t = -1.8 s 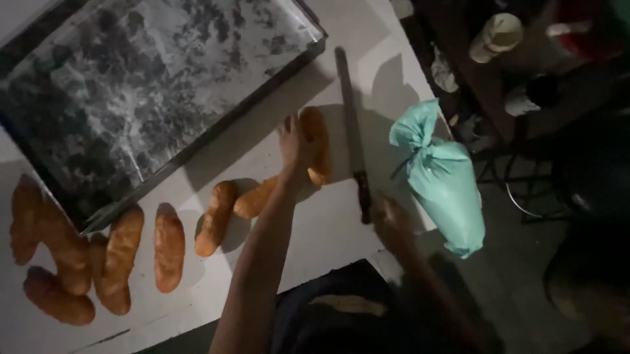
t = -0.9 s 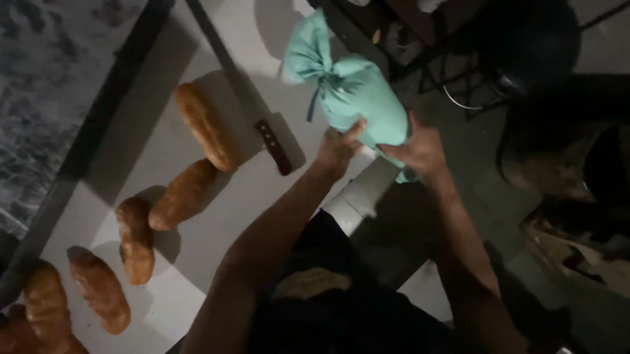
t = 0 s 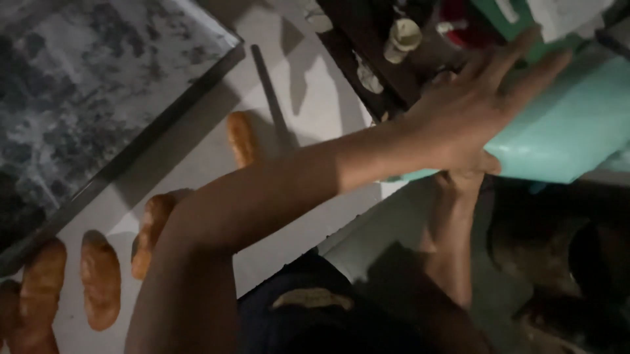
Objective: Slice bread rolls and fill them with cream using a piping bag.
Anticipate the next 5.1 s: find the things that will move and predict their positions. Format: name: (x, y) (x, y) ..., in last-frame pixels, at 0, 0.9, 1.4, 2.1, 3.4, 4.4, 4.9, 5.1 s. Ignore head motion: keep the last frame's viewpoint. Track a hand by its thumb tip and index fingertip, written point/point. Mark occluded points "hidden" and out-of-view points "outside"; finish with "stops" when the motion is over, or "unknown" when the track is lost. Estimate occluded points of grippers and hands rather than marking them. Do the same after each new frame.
mint green piping bag: (546, 133) (449, 156) (434, 119) (449, 142) (403, 159) (434, 183) stops
golden slit bread roll: (243, 143) (243, 143) (243, 143) (243, 143) (278, 168) (295, 173) stops
left hand: (506, 151)/(557, 62) (444, 137)/(458, 114) (383, 142)/(392, 87) (412, 146)/(425, 99) (277, 168)/(269, 155) (295, 170)/(273, 146) (293, 180)/(295, 165) (291, 183)/(297, 159)
right hand: (469, 137)/(464, 106) (411, 139)/(413, 82) (425, 105)/(405, 71) (462, 158)/(438, 67) (407, 165)/(405, 134) (441, 169)/(451, 140) (414, 192)/(429, 159) (413, 194)/(427, 160)

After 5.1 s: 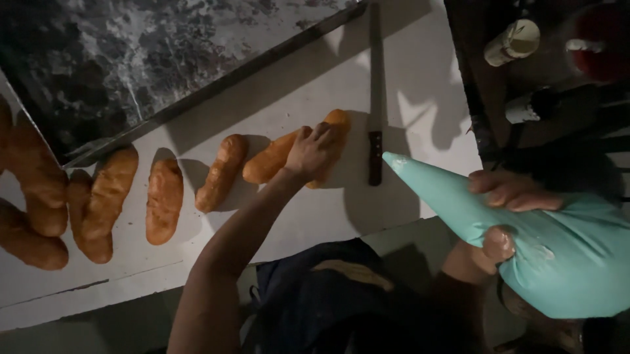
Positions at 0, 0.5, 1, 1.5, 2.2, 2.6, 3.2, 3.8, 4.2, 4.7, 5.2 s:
mint green piping bag: (537, 236) (535, 235) (508, 200) (485, 175) (540, 210) (549, 235) (539, 240) (505, 207) (490, 198) (489, 186) (462, 174)
golden slit bread roll: (332, 148) (331, 148) (336, 146) (358, 145) (353, 139) (344, 139) (327, 161) (374, 183) (357, 186) (349, 185) (335, 163)
left hand: (330, 158)/(345, 136) (336, 149)/(336, 126) (339, 149)/(324, 125) (359, 150)/(347, 127) (354, 148)/(348, 117) (348, 142)/(332, 113) (321, 165)/(323, 145) (373, 216)/(366, 160) (339, 238)/(340, 164) (279, 242)/(308, 169) (292, 210)/(285, 134)
right hand: (494, 231)/(516, 200) (498, 232)/(527, 193) (475, 184)/(493, 156) (441, 155)/(460, 137) (523, 180)/(539, 163) (492, 206)/(518, 184) (463, 232)/(486, 203) (414, 248)/(397, 195) (399, 239)/(383, 191) (407, 220)/(396, 185) (410, 225)/(401, 192)

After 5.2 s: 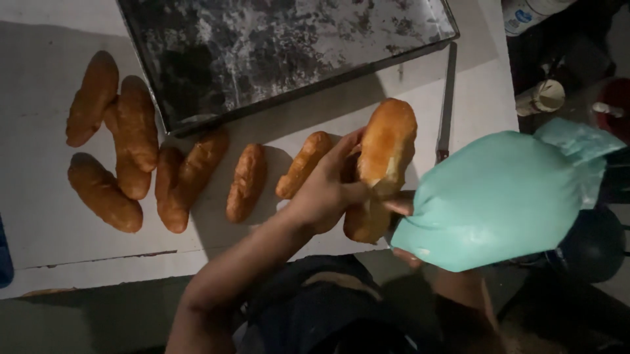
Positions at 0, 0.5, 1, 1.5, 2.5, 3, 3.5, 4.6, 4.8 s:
mint green piping bag: (492, 200) (496, 199) (555, 235) (549, 241) (492, 248) (474, 244) (474, 236) (497, 240) (497, 238)
golden slit bread roll: (380, 171) (374, 172) (358, 166) (354, 185) (370, 180) (373, 176) (378, 177) stops
left hand: (369, 191)/(372, 128) (353, 187)/(369, 140) (351, 188)/(340, 133) (350, 182)/(341, 155) (365, 176)/(350, 156) (366, 169)/(359, 150) (369, 173)/(364, 155) (378, 186)/(367, 149) (375, 186)/(366, 149)
right hand: (437, 239)/(433, 208) (477, 231)/(472, 190) (508, 261)/(504, 215) (526, 255)/(550, 214) (509, 251)/(524, 231) (485, 246)/(500, 223) (482, 238)/(500, 215) (483, 233)/(508, 219) (481, 231)/(506, 219)

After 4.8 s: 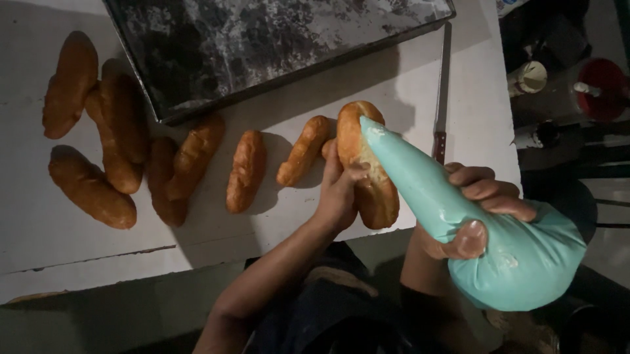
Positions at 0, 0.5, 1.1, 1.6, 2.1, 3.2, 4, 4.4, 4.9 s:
mint green piping bag: (482, 226) (485, 234) (488, 242) (489, 249) (494, 256) (503, 278) (529, 314) (576, 321) (545, 297)
golden slit bread roll: (368, 165) (371, 164) (372, 162) (370, 157) (371, 138) (407, 111) (455, 111) (440, 126) (424, 117)
left hand: (362, 173)/(352, 135) (361, 165)/(353, 130) (360, 165)/(350, 131) (354, 159)/(343, 127) (351, 140)/(346, 111) (346, 118)/(345, 87) (389, 109)/(389, 91) (388, 126)/(376, 108) (333, 137)/(331, 112)
right hand: (467, 219)/(492, 206) (470, 220)/(506, 207) (475, 218)/(503, 213) (482, 222)/(489, 218) (487, 228)/(491, 226) (501, 258)/(530, 255) (554, 326)/(579, 306) (587, 321)/(604, 299) (567, 305)/(597, 284)

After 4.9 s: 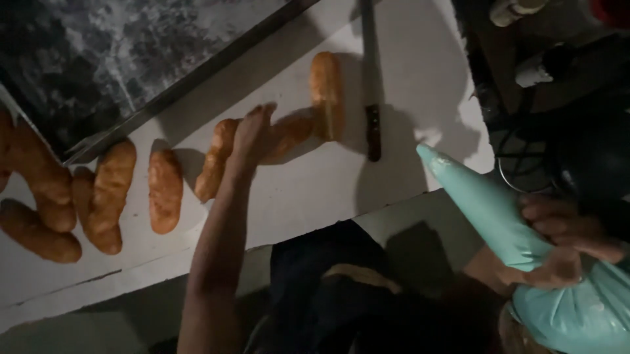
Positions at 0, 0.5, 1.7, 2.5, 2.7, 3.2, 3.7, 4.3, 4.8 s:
mint green piping bag: (537, 261) (510, 244) (433, 207) (394, 174) (397, 172) (412, 176) (415, 173) (493, 189) (449, 128)
golden slit bread roll: (282, 137) (271, 157) (305, 167) (310, 135) (300, 146) (298, 137) (292, 133) (301, 161) (279, 189)
left hand: (285, 122)/(275, 96) (272, 156)/(265, 143) (308, 162)/(297, 140) (328, 135)/(308, 134) (323, 147)/(297, 132) (297, 130)/(289, 118) (289, 119)/(285, 109) (290, 167)/(285, 157) (277, 221)/(273, 208)
right hand: (565, 268)/(601, 239) (521, 253)/(551, 217) (480, 240)/(455, 222) (427, 175)/(409, 168) (429, 175)/(410, 173) (447, 205)/(424, 190) (449, 185)/(431, 177) (487, 165)/(482, 156) (464, 170)/(465, 157)

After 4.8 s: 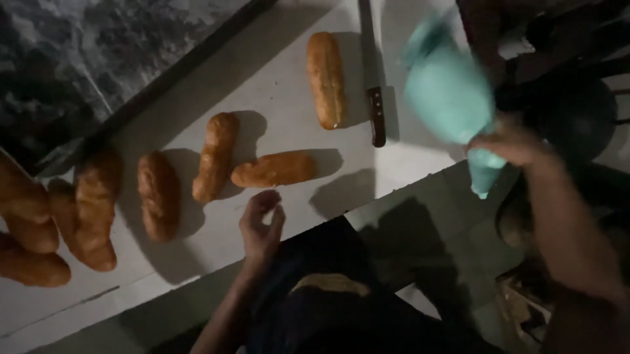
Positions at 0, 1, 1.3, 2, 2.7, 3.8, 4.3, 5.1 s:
mint green piping bag: (453, 100) (459, 121) (448, 119) stops
golden slit bread roll: (276, 170) (310, 161) (322, 158) (268, 187) (259, 155) (271, 154) (275, 153) (233, 154)
bumpy golden bread roll: (216, 157) (216, 157) (216, 157) (216, 157) (216, 157) (216, 157) (216, 157) (196, 154)
left hand: (276, 205)/(270, 190) (294, 143)/(298, 133) (314, 150)/(308, 137) (248, 164)/(273, 159) (256, 154)/(273, 159) (263, 144)/(280, 152) (273, 143)/(272, 139) (229, 160)/(196, 144)
right hand: (469, 145)/(470, 131) (455, 166)/(474, 138) (486, 162)/(484, 149) (299, 130)/(281, 134) (299, 134)/(297, 146) (310, 133)/(297, 132) (317, 131)/(309, 130) (316, 138)/(316, 134)

